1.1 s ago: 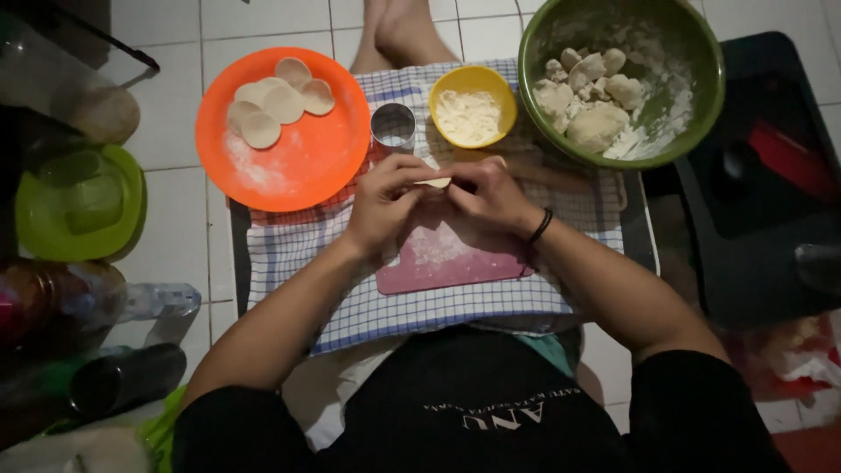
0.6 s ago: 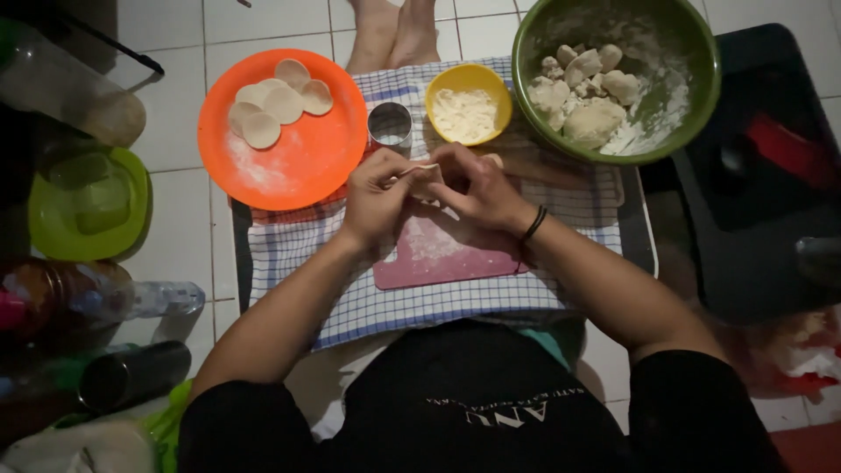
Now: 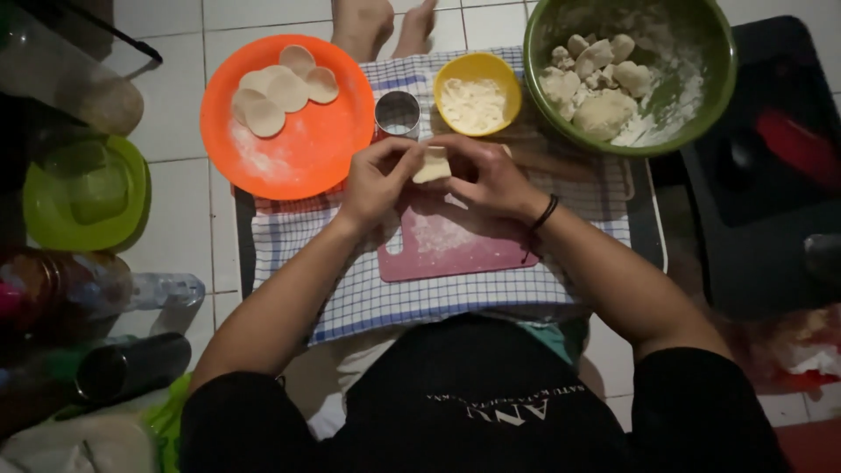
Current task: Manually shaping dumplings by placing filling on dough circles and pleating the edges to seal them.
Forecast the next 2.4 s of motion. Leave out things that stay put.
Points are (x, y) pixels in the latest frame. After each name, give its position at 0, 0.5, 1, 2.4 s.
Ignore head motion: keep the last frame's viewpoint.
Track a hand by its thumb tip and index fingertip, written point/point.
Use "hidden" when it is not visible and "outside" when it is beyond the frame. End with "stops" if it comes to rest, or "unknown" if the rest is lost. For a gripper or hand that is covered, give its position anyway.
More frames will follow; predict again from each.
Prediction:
dough dumpling wrapper: (432, 166) (434, 156) (437, 162) (440, 150)
left hand: (425, 152)/(429, 151) (438, 169)/(433, 146) (439, 157)/(438, 141) (447, 158)/(448, 145)
right hand: (441, 186)/(428, 144) (438, 164)/(437, 152) (435, 179)/(433, 151) (442, 161)/(440, 152)

